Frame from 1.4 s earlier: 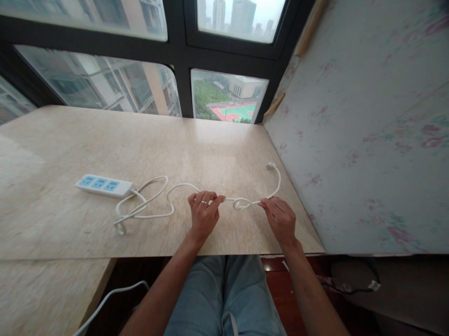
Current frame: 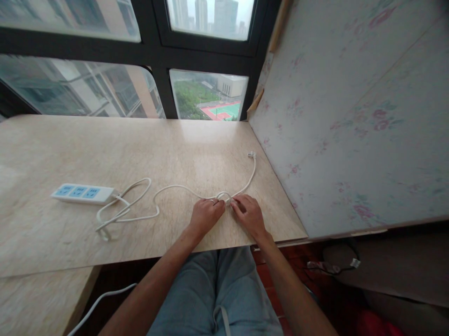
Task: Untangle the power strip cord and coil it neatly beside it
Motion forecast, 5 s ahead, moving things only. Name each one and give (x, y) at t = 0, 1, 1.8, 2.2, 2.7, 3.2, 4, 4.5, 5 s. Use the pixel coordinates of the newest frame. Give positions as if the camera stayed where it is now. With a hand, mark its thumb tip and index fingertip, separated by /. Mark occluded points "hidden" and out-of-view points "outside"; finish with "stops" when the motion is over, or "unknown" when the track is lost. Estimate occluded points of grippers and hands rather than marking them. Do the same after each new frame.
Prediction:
left hand: (223, 205)/(220, 208) (223, 209)/(227, 209) (226, 206)/(221, 206) (219, 205)/(215, 206) (228, 212)/(222, 210) (221, 208)/(219, 209) (229, 214)/(221, 210) (223, 207)/(222, 205) (240, 216)/(243, 213)
right hand: (233, 203)/(233, 200) (235, 202)/(235, 207) (235, 204)/(235, 208) (235, 204)/(236, 207) (234, 206)/(236, 210) (235, 205)/(237, 209) (235, 207)/(237, 212) (235, 207)/(238, 212) (239, 202)/(240, 206)

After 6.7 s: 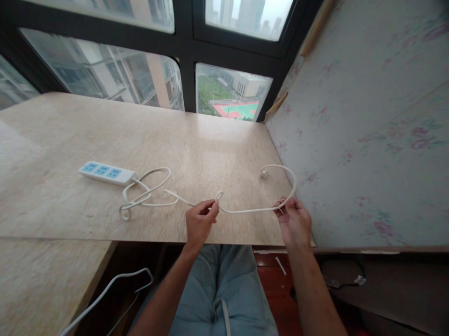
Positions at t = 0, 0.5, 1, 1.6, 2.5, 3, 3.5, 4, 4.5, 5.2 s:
white power strip with cord: (107, 173) (106, 174) (100, 173) (91, 175) (116, 185) (121, 184) (121, 184) (123, 186) (124, 190) (124, 192)
left hand: (219, 203)/(218, 203) (213, 204)/(214, 206) (182, 209)/(172, 197) (141, 209)/(126, 199) (160, 202)/(166, 197) (155, 189)/(159, 173) (150, 180)/(151, 167) (149, 183)/(149, 172) (154, 191)/(150, 178) (161, 195)/(162, 184)
right hand: (285, 199)/(284, 201) (277, 219)/(279, 219) unknown

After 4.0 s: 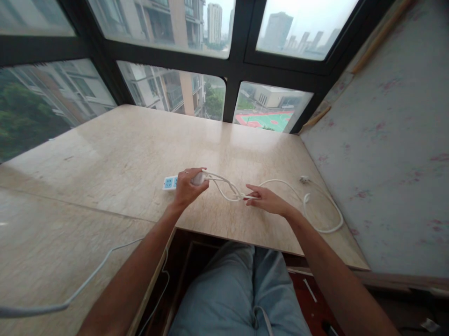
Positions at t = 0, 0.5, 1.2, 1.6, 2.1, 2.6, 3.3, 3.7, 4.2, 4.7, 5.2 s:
white power strip with cord: (183, 181) (184, 184) (183, 186) (181, 185) (177, 185) (183, 183) (183, 184) (192, 180) (219, 186) (229, 193) (275, 175)
left hand: (206, 181)/(206, 171) (209, 188)/(208, 176) (209, 193)/(210, 184) (209, 189)/(208, 180) (206, 188)/(205, 179) (209, 191)/(207, 187) (215, 192)/(214, 195) (216, 193)/(215, 196) (208, 188)/(208, 191) (208, 186)/(205, 201) (201, 186)/(199, 200)
right hand: (248, 201)/(245, 185) (254, 184)/(257, 175) (264, 189)/(270, 183) (273, 187)/(278, 180) (277, 193)/(278, 188) (266, 198)/(263, 194) (216, 191)/(216, 194) (224, 186)/(223, 188) (252, 192)/(248, 193) (263, 193)/(261, 194) (283, 191)/(280, 196)

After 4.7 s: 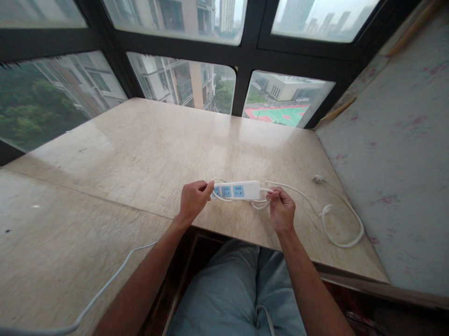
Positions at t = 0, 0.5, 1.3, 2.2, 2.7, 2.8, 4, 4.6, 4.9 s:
white power strip with cord: (235, 190) (286, 173) (262, 174) (216, 166) (207, 170) (206, 169) (198, 166) (207, 164) (209, 164)
left hand: (213, 182)/(210, 197) (206, 181)/(203, 195) (245, 210)/(240, 194) (189, 170)/(195, 168) (182, 176)/(187, 175) (182, 176)/(185, 174) (177, 179)/(178, 175) (196, 191)/(186, 187) (229, 202)/(221, 189)
right hand: (271, 192)/(269, 192) (294, 191)/(290, 196) (246, 182)/(243, 184) (253, 210)/(248, 203) (282, 193)/(277, 190) (288, 188)/(283, 186) (318, 211)/(306, 206) (308, 216)/(300, 204) (308, 225)/(302, 210)

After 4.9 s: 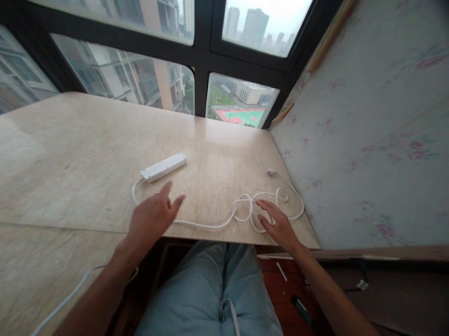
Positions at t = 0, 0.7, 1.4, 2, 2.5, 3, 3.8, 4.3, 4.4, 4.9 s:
left hand: (186, 204)/(176, 192) (244, 210)/(243, 207) (219, 204)/(216, 195) (242, 223)/(239, 223) (200, 199)/(203, 203) (166, 230)/(153, 224) (236, 211)/(239, 199) (234, 224)/(230, 209) (224, 223)/(220, 211) (225, 257)/(204, 273)
right hand: (261, 215)/(256, 202) (253, 222)/(254, 219) (250, 209)/(249, 215) (250, 213)/(247, 218) (254, 207)/(250, 211) (255, 209)/(253, 209) (257, 210)/(253, 211) (264, 207)/(259, 211) stops

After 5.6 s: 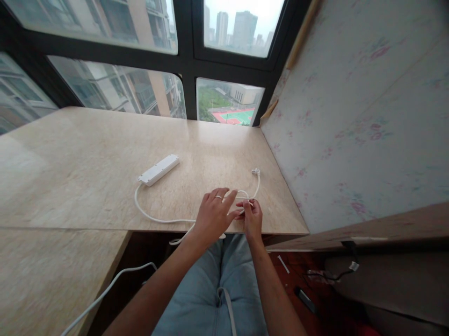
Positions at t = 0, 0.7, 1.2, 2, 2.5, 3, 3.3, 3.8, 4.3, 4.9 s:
left hand: (237, 210)/(235, 194) (200, 164)/(202, 165) unknown
right hand: (245, 200)/(244, 202) (255, 200)/(252, 199) (243, 174)/(242, 170) (250, 171)/(251, 172) (262, 175)/(263, 174) (266, 174)/(267, 174) (268, 172)/(269, 173) (269, 176)/(269, 172) (268, 176)/(268, 173) (265, 175)/(263, 175)

